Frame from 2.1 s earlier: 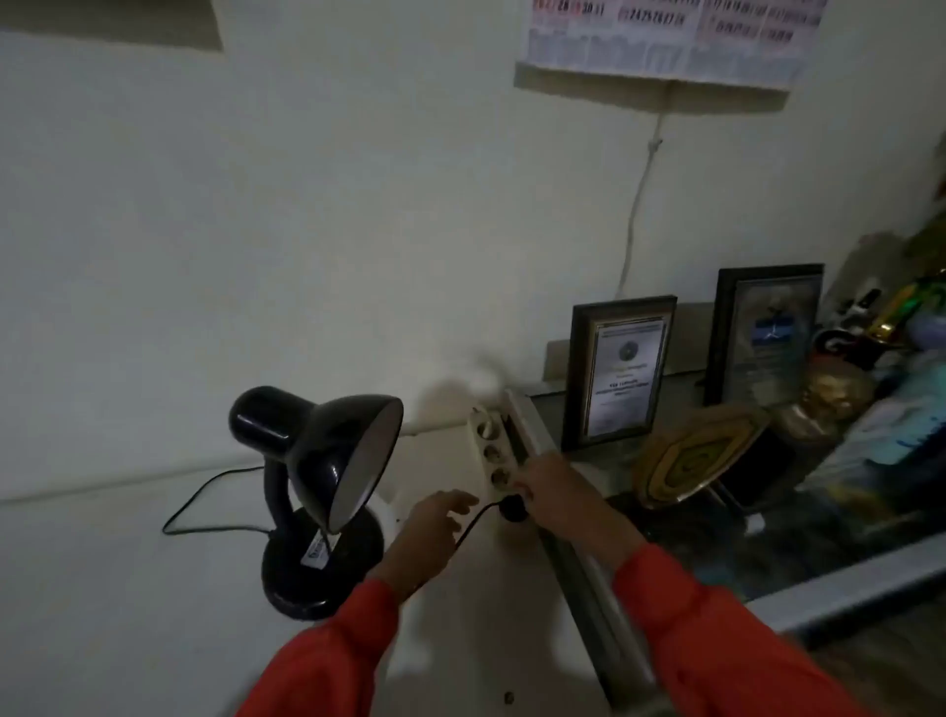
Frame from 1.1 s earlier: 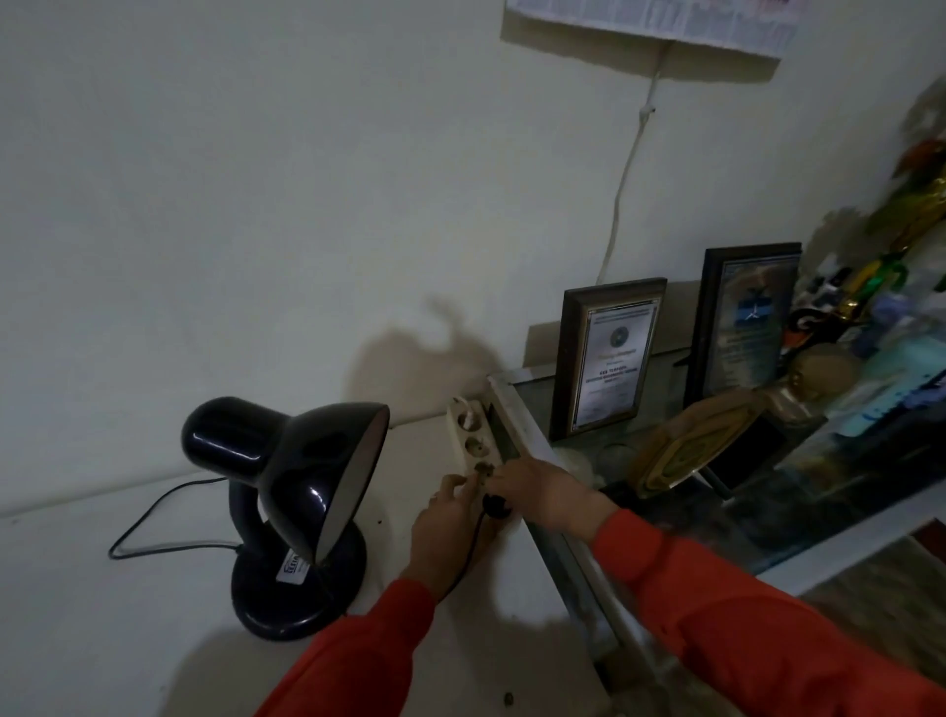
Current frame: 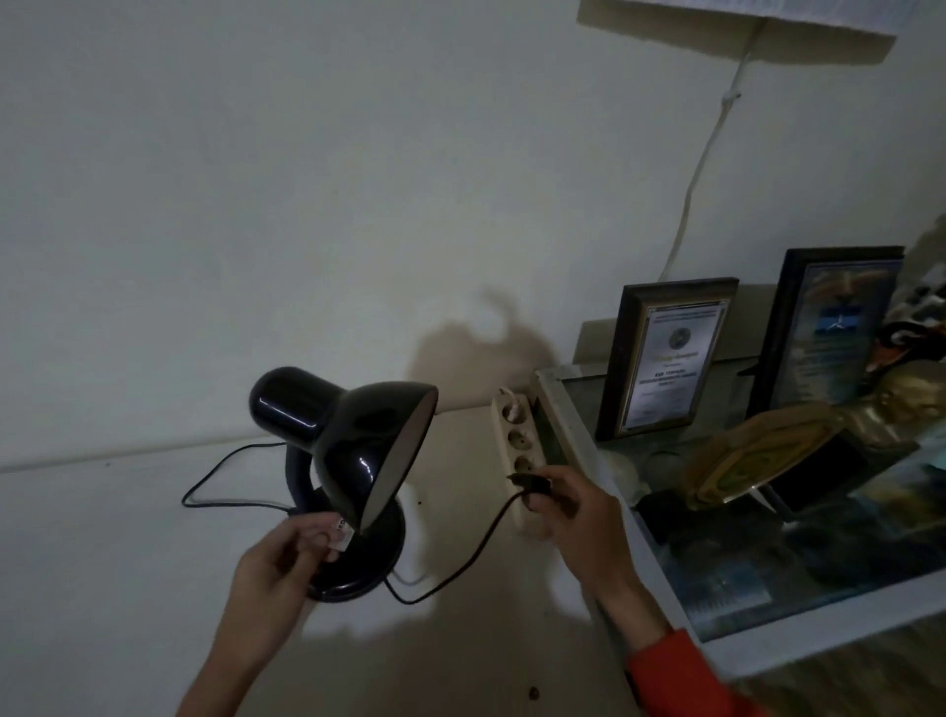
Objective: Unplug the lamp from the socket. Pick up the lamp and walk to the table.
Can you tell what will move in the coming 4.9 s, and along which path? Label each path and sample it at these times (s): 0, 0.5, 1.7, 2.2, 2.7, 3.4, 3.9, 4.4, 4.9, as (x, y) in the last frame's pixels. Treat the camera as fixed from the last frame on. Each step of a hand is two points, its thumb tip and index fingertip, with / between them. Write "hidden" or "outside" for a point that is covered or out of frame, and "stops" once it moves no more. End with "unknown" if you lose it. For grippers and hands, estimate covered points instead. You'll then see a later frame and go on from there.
black desk lamp: (343, 466) (343, 466) (341, 429) (415, 391) (670, 592) hidden hidden hidden hidden
black lamp plug with cord: (532, 483) (510, 444) (512, 437) (631, 424) outside hidden hidden hidden hidden
left hand: (322, 538)/(339, 538) (261, 431)/(288, 403) (329, 422)/(314, 385) (412, 398)/(368, 362) (717, 673)/(589, 529) unknown
right hand: (532, 496)/(523, 476) (519, 457)/(521, 449) (512, 453)/(496, 439) (625, 439)/(627, 403) outside unknown

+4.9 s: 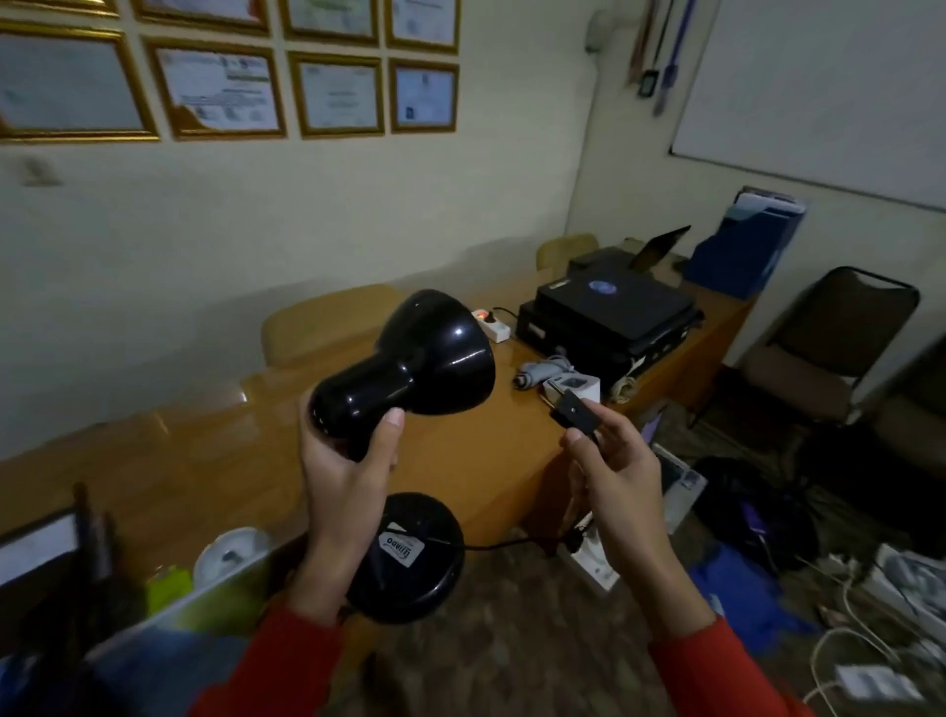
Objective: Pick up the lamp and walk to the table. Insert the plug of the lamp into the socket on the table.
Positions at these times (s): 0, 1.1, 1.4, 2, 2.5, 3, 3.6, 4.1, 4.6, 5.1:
black desk lamp: (396, 399) (469, 321) (468, 317) (475, 334) (483, 352) (475, 350) stops
black lamp plug with cord: (575, 414) (573, 282) (569, 274) (566, 276) (551, 296) (555, 291) (529, 291) (505, 318) stops
left hand: (397, 412)/(364, 386) (501, 296)/(475, 279) (504, 290)/(472, 284) (516, 309)/(492, 295) (534, 315)/(500, 312) (530, 305)/(504, 293) (534, 298)/(534, 296) (503, 332)/(491, 329) (509, 344)/(494, 329) (508, 345)/(494, 333)
right hand: (569, 428)/(573, 398) (576, 287)/(574, 277) (571, 277)/(570, 266) (568, 281)/(563, 271) (554, 301)/(548, 292) (558, 294)/(552, 287) (533, 293)/(528, 291) (506, 312)/(497, 312) stops

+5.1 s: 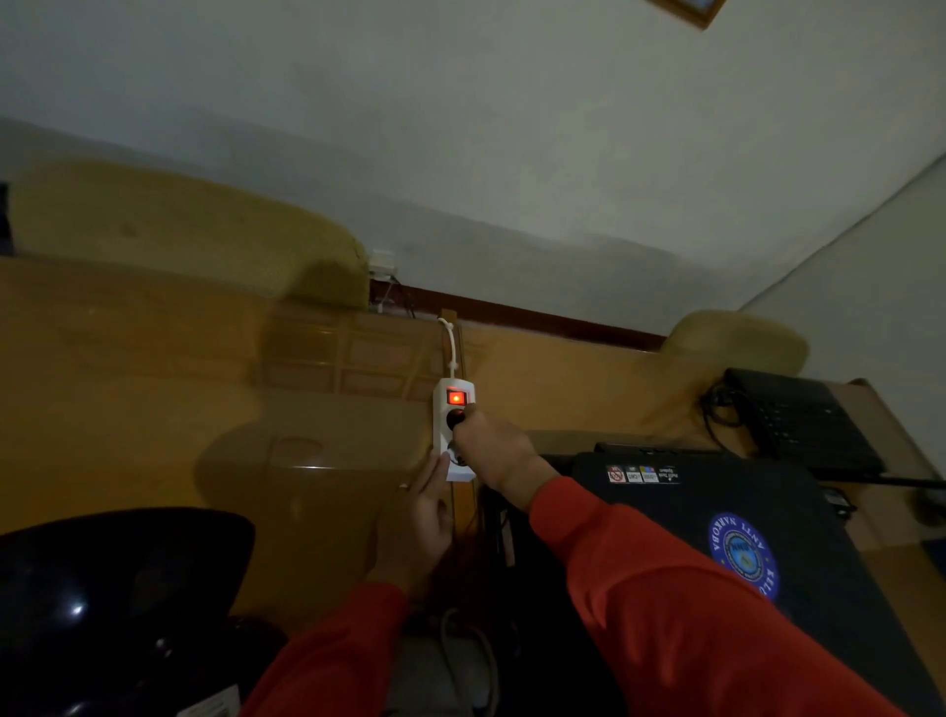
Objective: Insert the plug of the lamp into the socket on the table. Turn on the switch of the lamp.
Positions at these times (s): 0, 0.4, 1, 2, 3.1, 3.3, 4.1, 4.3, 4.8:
black desk lamp: (126, 636) (126, 636) (126, 636) (126, 636) (126, 636) (126, 636) (126, 636) (126, 636) (174, 652)
left hand: (437, 510)/(442, 457) (436, 509)/(442, 456) (436, 511)/(442, 453) (476, 460)/(473, 440) (452, 457)/(461, 445) (471, 477)/(468, 465) outside outside outside
right hand: (469, 433)/(463, 414) (469, 439)/(461, 415) (477, 432)/(467, 420) (510, 414)/(498, 416) (508, 417)/(503, 414) (508, 426)/(499, 422) outside outside outside/(124, 697)

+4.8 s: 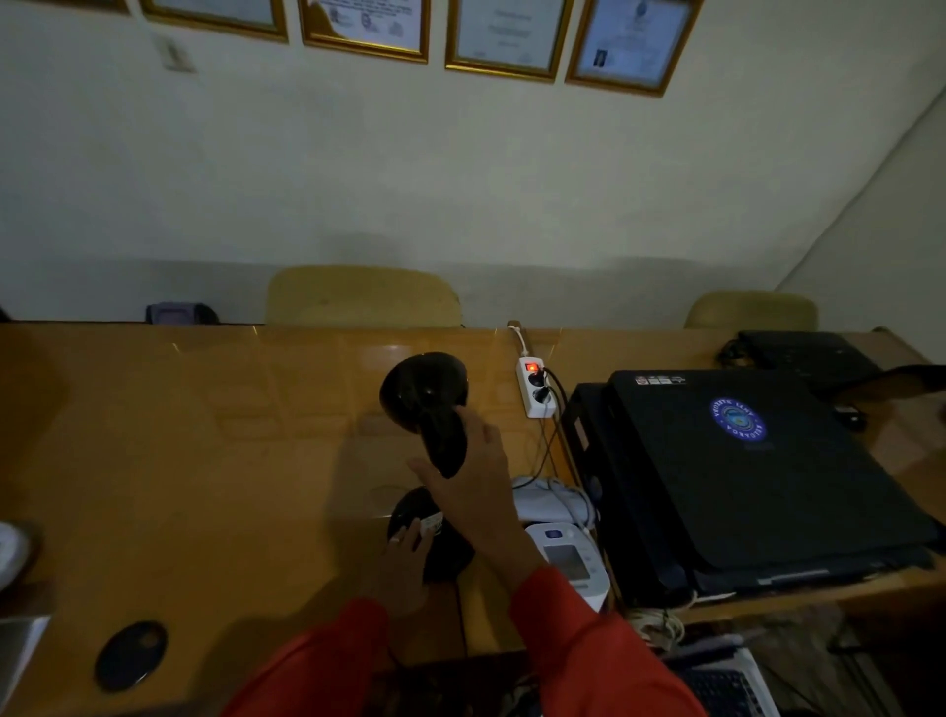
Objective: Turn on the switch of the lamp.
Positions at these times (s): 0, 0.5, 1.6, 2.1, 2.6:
left hand: (426, 571)/(426, 522) (420, 587)/(430, 521) (434, 545)/(425, 497) (430, 553)/(424, 502) (401, 528)/(396, 497)
right hand: (412, 455)/(455, 400) (443, 461)/(461, 413) (436, 465)/(456, 406) (435, 466)/(457, 410) (426, 471)/(456, 403)

